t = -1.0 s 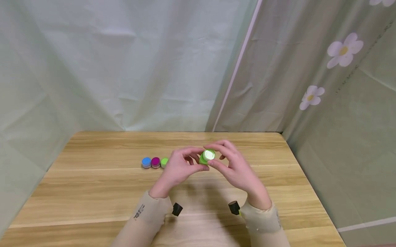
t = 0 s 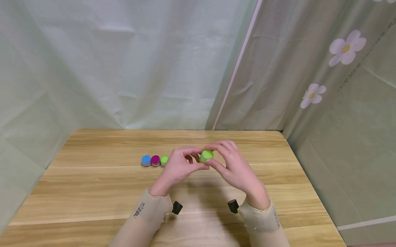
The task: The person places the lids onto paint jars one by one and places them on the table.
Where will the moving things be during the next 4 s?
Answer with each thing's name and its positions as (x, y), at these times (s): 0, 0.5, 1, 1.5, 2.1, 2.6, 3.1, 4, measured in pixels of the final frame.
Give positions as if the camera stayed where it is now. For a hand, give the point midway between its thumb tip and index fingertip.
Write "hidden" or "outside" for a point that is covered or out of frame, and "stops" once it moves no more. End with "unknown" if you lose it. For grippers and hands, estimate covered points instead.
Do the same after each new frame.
right hand: (199, 156) (202, 149) (199, 156) (198, 157) (203, 146) (199, 152) (199, 159) (198, 155)

